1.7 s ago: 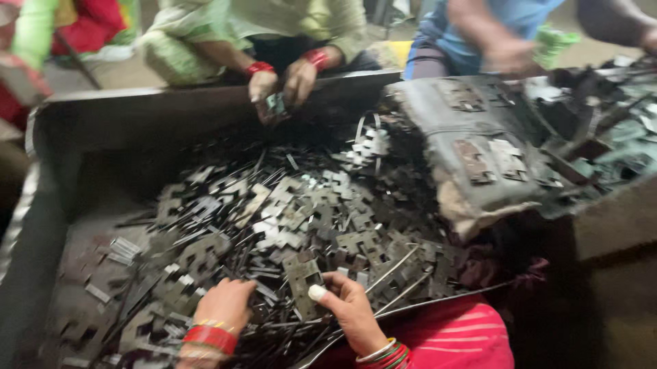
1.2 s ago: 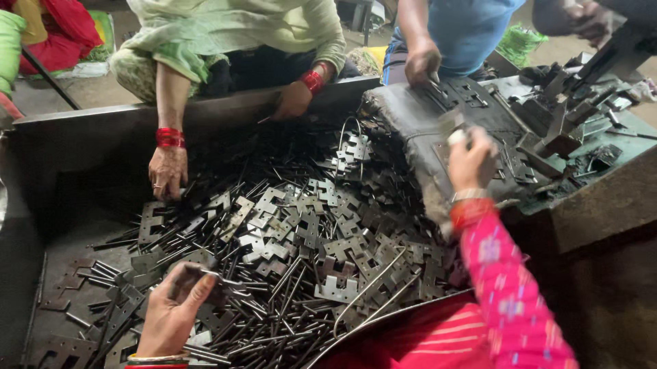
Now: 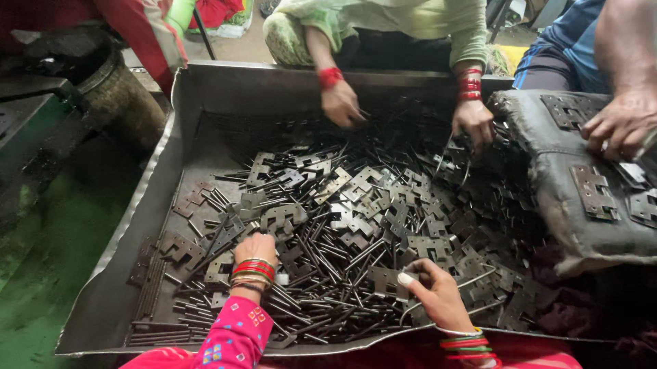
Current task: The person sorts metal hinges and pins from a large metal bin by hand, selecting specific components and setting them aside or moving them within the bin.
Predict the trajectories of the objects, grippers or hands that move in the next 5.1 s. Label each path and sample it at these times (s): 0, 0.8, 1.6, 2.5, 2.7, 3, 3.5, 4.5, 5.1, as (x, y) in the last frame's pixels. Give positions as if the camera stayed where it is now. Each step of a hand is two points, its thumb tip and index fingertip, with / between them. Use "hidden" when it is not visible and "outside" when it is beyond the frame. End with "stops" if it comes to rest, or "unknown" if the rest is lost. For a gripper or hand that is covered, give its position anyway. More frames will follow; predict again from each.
brownish notched hinge leaf: (388, 283) (389, 284) (389, 285) (363, 299) (372, 294) (370, 294) (515, 202) hidden (580, 157)
gray notched hinge leaf: hidden (240, 210) (304, 231) (371, 269) (373, 264) (369, 266) (516, 182) hidden (570, 140)
dark steel hinge leaf: hidden hidden hidden hidden hidden hidden (313, 228) (315, 246) (336, 261)
left hand: (269, 252)/(267, 247) (230, 200)/(239, 196) (314, 245)/(315, 244) (354, 252)/(377, 262) (332, 251)/(325, 259) (305, 270)/(300, 266) (291, 220)/(295, 222) (304, 224)/(324, 234) (327, 270)/(330, 264)
right hand: (404, 280)/(405, 274) (406, 284)/(409, 278) (405, 286)/(406, 278) (375, 291)/(374, 278) (383, 290)/(380, 277) (378, 291)/(377, 277) (518, 209)/(525, 203) (514, 175)/(527, 172) (397, 224)/(409, 228)

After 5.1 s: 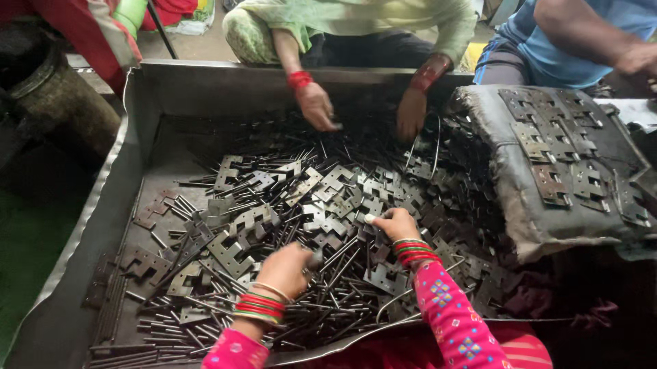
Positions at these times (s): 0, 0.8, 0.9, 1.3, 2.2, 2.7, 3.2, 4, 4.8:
dark steel hinge leaf: (312, 260) (313, 265) (315, 259) (338, 259) (358, 256) (390, 241) (560, 142) (537, 136) hidden
gray notched hinge leaf: hidden (333, 262) (328, 269) (332, 288) (354, 286) (392, 271) (558, 165) (545, 152) hidden
rust-tinted hinge leaf: hidden hidden hidden hidden (316, 256) (273, 231) (293, 240) (315, 263) (294, 258)
left hand: (303, 271)/(306, 264) (306, 235)/(323, 244) (292, 231)/(324, 241) (319, 237)/(346, 248) (286, 233)/(285, 226) (252, 245)/(257, 216) (273, 236)/(288, 238) (323, 274)/(310, 266) (306, 243)/(316, 244)
right hand: (373, 219)/(384, 223) (342, 256)/(349, 250) (326, 267)/(336, 257) (347, 280)/(344, 268) (365, 278)/(367, 266) (405, 263)/(405, 250) (567, 145)/(576, 146) (371, 236)/(377, 220) (372, 246)/(373, 244)

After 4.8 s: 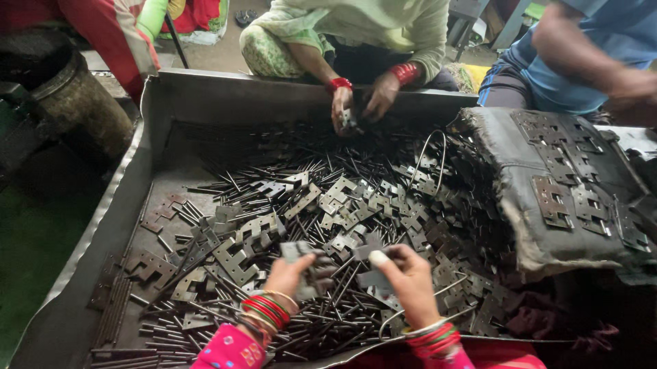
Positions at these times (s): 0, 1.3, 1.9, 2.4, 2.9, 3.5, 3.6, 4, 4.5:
rust-tinted hinge leaf: (306, 264) (368, 263) (449, 251) (553, 151) (560, 157) hidden hidden hidden hidden
dark steel hinge leaf: (370, 251) (365, 292) (435, 281) (548, 168) (562, 172) hidden hidden hidden hidden
gray notched hinge leaf: hidden hidden (301, 247) (291, 240) (297, 212) (307, 231) (310, 235) (270, 231) (351, 252)
dark steel hinge leaf: hidden hidden hidden hidden hidden (399, 261) (407, 259) (381, 299) (371, 256)
left hand: (311, 251)/(320, 252) (267, 229)/(269, 216) (295, 241)/(295, 227) (270, 228)/(266, 213) (295, 232)/(307, 206) (301, 240)/(302, 226) (300, 239)/(305, 228) (272, 203)/(281, 207) (348, 256)/(360, 254)
right hand: (377, 256)/(378, 254) (367, 283)/(366, 272) (433, 278)/(434, 267) (543, 158)/(560, 155) (373, 264)/(385, 262) (391, 269)/(397, 259) (397, 267)/(402, 266) (379, 284)/(385, 276) (372, 249)/(376, 237)

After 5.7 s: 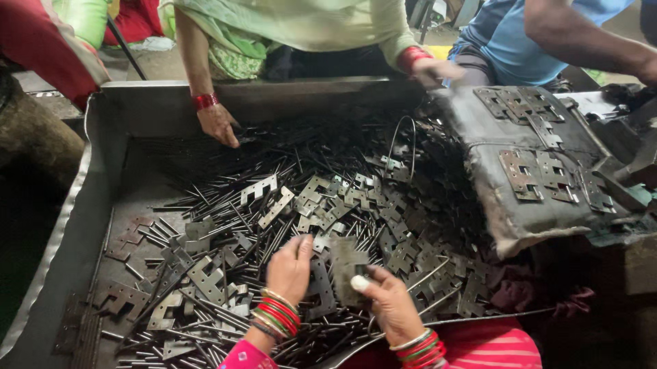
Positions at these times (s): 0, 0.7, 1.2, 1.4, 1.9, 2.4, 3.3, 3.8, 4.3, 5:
gray notched hinge leaf: (347, 269) (473, 169) (495, 145) (504, 136) hidden hidden hidden hidden hidden hidden
dark steel hinge leaf: (350, 288) (476, 190) (500, 158) (509, 145) hidden hidden hidden hidden hidden hidden
dark notched hinge leaf: hidden (315, 292) (320, 258) (293, 242) (318, 275) (319, 282) (316, 279) (327, 281) (328, 283) (519, 129)
left hand: (310, 243)/(310, 255) (320, 278)/(308, 264) (298, 259)/(300, 240) (288, 262)/(295, 231) (327, 295)/(309, 286) (323, 300)/(309, 292) (302, 245)/(325, 250) (294, 260)/(290, 269) (232, 281)/(227, 275) (245, 252)/(239, 248)
right hand: (359, 282)/(356, 270) (477, 187)/(483, 176) (498, 142)/(522, 138) (411, 220)/(426, 212) (413, 251)/(415, 248) (397, 276)/(401, 272) (321, 314)/(329, 288) (348, 290)/(342, 280) (343, 295)/(341, 282) (516, 144)/(522, 143)

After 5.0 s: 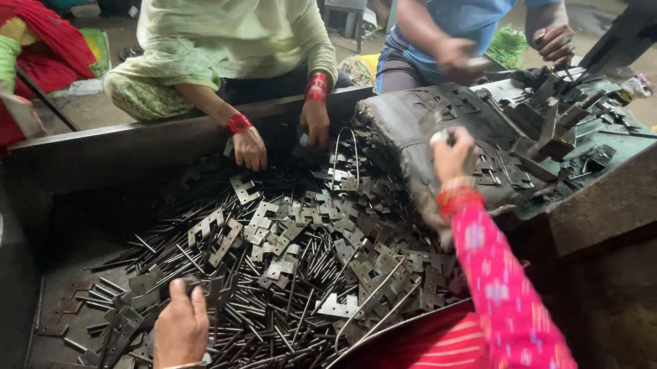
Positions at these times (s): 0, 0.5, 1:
brownish notched hinge leaf: (197, 289) (225, 319) (258, 305)
left hand: (199, 290)/(193, 288) (218, 290)/(230, 292) (277, 313)/(264, 314)
right hand: (438, 138)/(444, 137) (398, 181)/(407, 173) (335, 313)/(338, 295)

